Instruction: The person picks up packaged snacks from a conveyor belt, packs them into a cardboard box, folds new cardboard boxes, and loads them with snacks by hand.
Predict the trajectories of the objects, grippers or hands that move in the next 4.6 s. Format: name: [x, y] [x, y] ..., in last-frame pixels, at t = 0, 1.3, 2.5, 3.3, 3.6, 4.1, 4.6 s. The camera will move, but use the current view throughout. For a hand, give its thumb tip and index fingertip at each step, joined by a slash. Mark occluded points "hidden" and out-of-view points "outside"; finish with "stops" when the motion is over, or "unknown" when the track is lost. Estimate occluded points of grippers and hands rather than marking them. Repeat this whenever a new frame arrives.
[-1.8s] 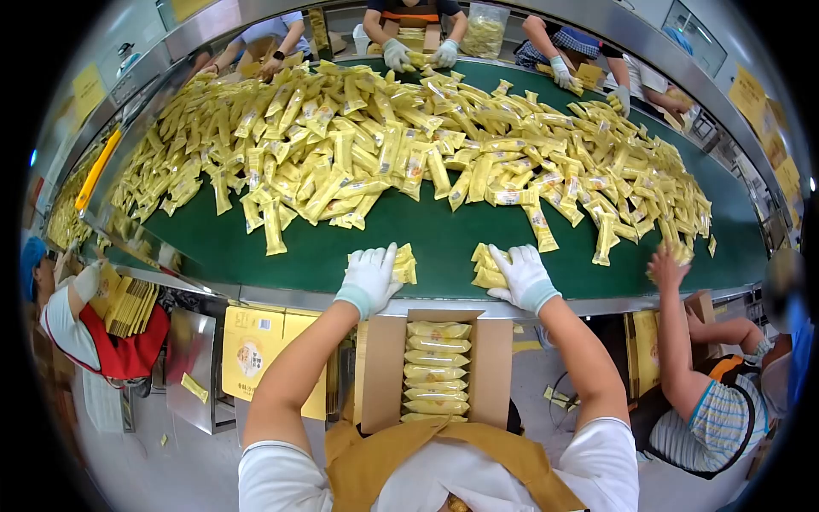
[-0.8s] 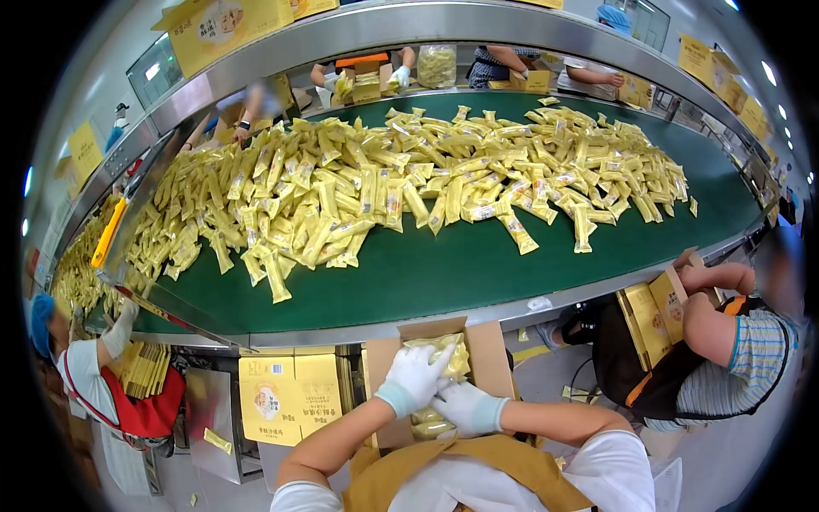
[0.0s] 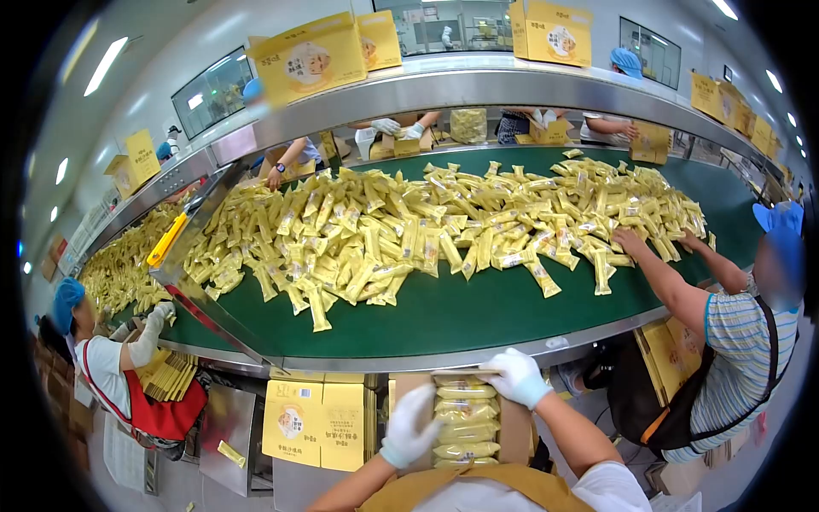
yellow cardboard box: [461, 422] [472, 68] [369, 70] stops
yellow cardboard box: hidden [448, 370] [443, 416] [475, 418] [424, 419] [424, 420] [432, 417]
left hand: [439, 420]/[430, 390] [428, 67]/[418, 51] [385, 393]/[379, 386] [406, 467]/[434, 455] [403, 454]/[389, 448] [423, 404]/[421, 384] [435, 455]/[448, 395]
right hand: [483, 379]/[483, 369] [517, 53]/[530, 47] [505, 382]/[515, 378] [525, 395]/[528, 383] [486, 409]/[498, 404] [476, 458]/[462, 410] [477, 403]/[485, 373]

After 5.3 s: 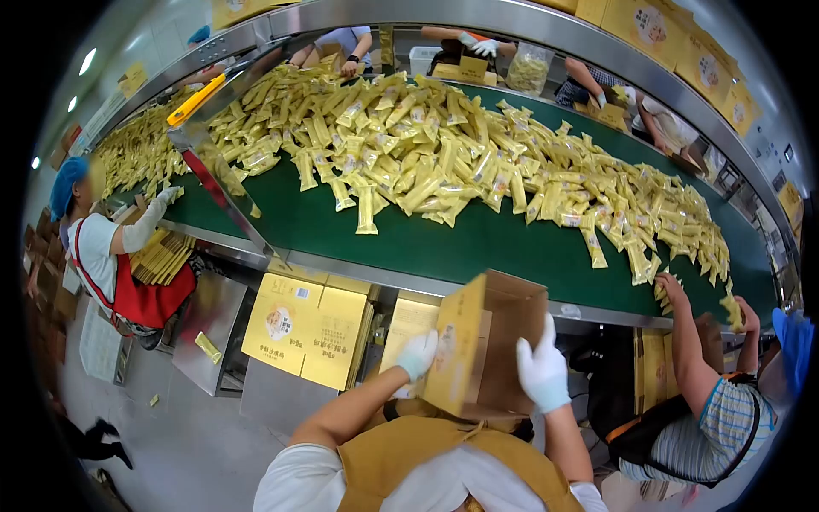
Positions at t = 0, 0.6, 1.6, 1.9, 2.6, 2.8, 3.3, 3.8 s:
yellow cardboard box: [486, 346] [464, 348] [441, 338] stops
bunch of yellow snack packets: hidden hidden hidden hidden [410, 226] [412, 225] [412, 228] [443, 249]
bunch of yellow snack packets: hidden hidden hidden hidden [531, 261] [536, 261] [480, 236] [498, 220]
left hand: [438, 344]/[441, 344] [431, 332]/[427, 326] [441, 181]/[425, 163] [463, 221]/[453, 193] [420, 234]/[397, 221] [422, 239]/[397, 228] [413, 244]/[400, 229] [434, 253]/[446, 241]
right hand: [520, 345]/[548, 315] [504, 346]/[530, 319] [449, 177]/[465, 164] [482, 221]/[495, 215] [529, 278]/[543, 260] [539, 279]/[550, 268] [484, 255]/[493, 237] [505, 236]/[511, 222]

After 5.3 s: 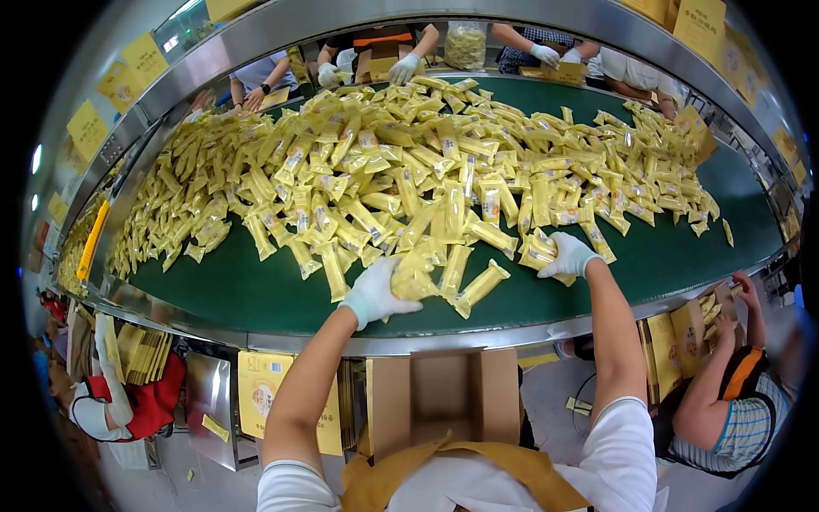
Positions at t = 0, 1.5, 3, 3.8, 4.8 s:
bunch of yellow snack packets: [415, 275] [444, 389] [411, 381] stops
bunch of yellow snack packets: [540, 252] [422, 434] [417, 426] stops
left hand: [416, 310]/[398, 260] [441, 438]/[438, 346] [379, 245]/[354, 213] [361, 335]/[371, 293] [352, 277]/[331, 267]
right hand: [538, 278]/[549, 246] [436, 432]/[426, 415] [453, 247]/[469, 209] [467, 315]/[462, 269] [474, 345]/[486, 319]

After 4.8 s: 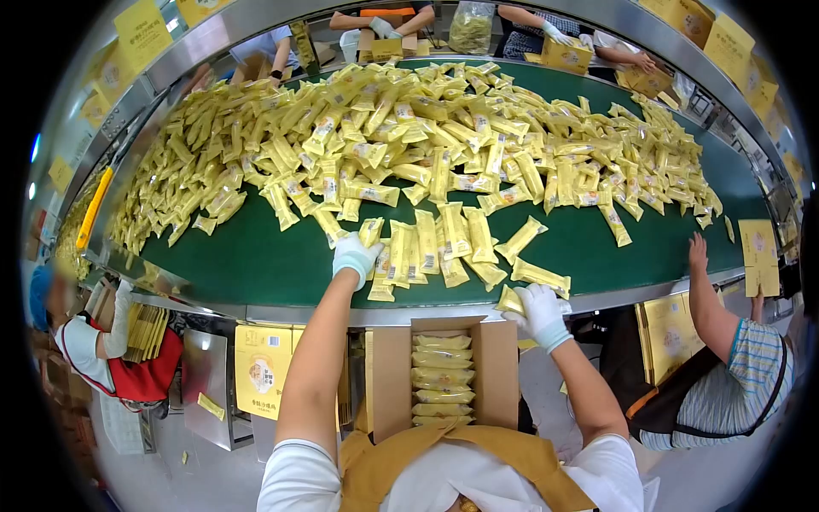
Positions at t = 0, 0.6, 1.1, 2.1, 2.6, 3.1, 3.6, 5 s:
bunch of yellow snack packets: [369, 236] [389, 249] [360, 258] [398, 289] [392, 280] [369, 266] [383, 344] [402, 351]
bunch of yellow snack packets: [514, 302] [524, 244] [531, 254] [483, 250] [532, 272] [534, 283] [411, 404] [412, 401]
left hand: [383, 247]/[359, 237] [399, 275]/[376, 243] [365, 275]/[358, 241] [370, 304]/[402, 273] [383, 308]/[387, 264] [378, 295]/[349, 231] [374, 367]/[389, 307] [432, 277]/[443, 227]
right hand: [506, 316]/[517, 290] [539, 261]/[538, 242] [539, 260]/[541, 246] [448, 227]/[453, 227] [519, 299]/[536, 256] [510, 304]/[541, 248] [419, 430]/[392, 381] [441, 268]/[449, 222]

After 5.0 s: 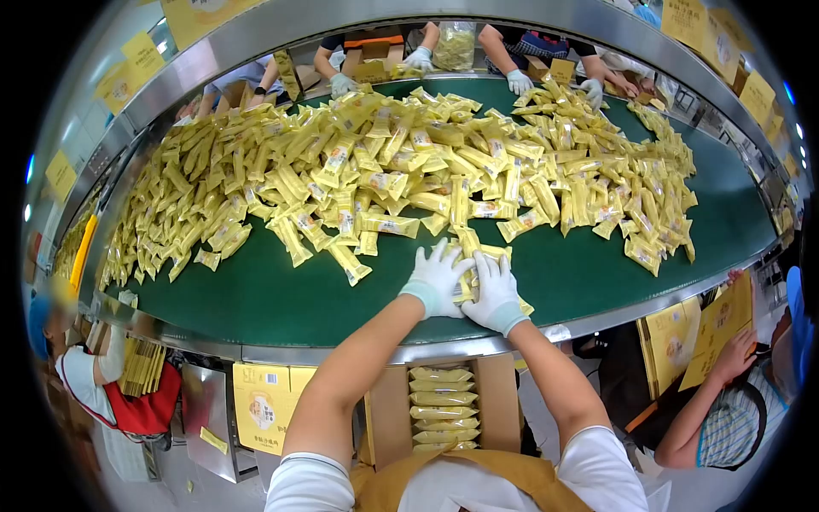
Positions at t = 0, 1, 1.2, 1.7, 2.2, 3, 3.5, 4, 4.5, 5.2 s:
yellow cardboard box: [444, 407] [444, 407] [444, 407] [444, 407] [444, 407] [444, 407] [444, 407] [444, 407] [444, 407] [409, 436]
bunch of yellow snack packets: hidden [371, 334] [395, 317] [372, 303] [364, 319] [343, 315] [416, 403] [398, 425] [403, 401] [401, 434]
bunch of yellow snack packets: hidden [459, 294] [448, 302] [433, 254] [423, 292] [406, 442] [410, 455] [404, 457] [417, 462] [403, 484]
left hand: [462, 311]/[470, 259] [356, 328]/[371, 318] [387, 314]/[404, 308] [368, 318]/[362, 299] [379, 338]/[364, 299] [356, 332]/[334, 297] [424, 423]/[421, 384] [405, 443]/[394, 386] [432, 445]/[431, 403] [364, 447]/[359, 420]
right hand: [470, 301]/[476, 254] [476, 313]/[478, 286] [466, 320]/[465, 295] [450, 266]/[452, 257] [435, 319]/[443, 265] [437, 458]/[411, 413] [419, 453]/[406, 431] [426, 466]/[420, 447] [438, 447]/[438, 437] [434, 393]/[434, 390]

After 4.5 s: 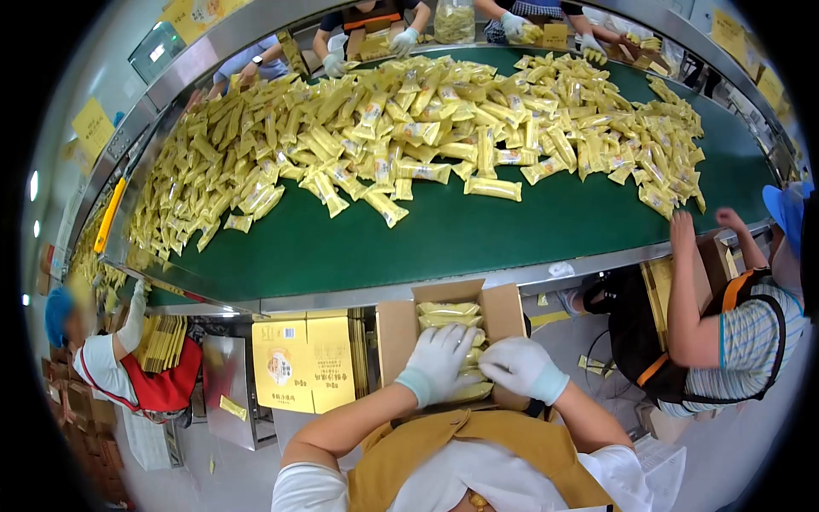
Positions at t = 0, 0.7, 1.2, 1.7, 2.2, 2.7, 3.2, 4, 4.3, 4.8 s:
yellow cardboard box: [450, 346] [451, 375] [454, 292] [361, 71] [344, 12] outside outside stops
yellow cardboard box: hidden hidden [444, 355] [444, 355] [444, 355] [444, 355] [444, 355] [433, 347] [447, 358] [469, 349]
bunch of yellow snack packets: [449, 324] [453, 347] hidden hidden hidden hidden hidden hidden hidden hidden
bunch of yellow snack packets: [468, 380] [454, 407] hidden hidden hidden hidden hidden hidden hidden hidden
left hand: [477, 373]/[475, 327] [414, 369]/[411, 334] [437, 369]/[394, 321] [337, 139]/[306, 110] outside outside [348, 17]/outside [374, 331]/[346, 321] [343, 388]/[381, 372] [385, 432]/[408, 421]
right hand: [485, 368]/[484, 358] [478, 314]/[478, 311] [514, 267]/[526, 268] [546, 101]/[518, 77] outside outside outside [491, 320]/[493, 308] [555, 309]/[547, 285] [511, 332]/[517, 316]

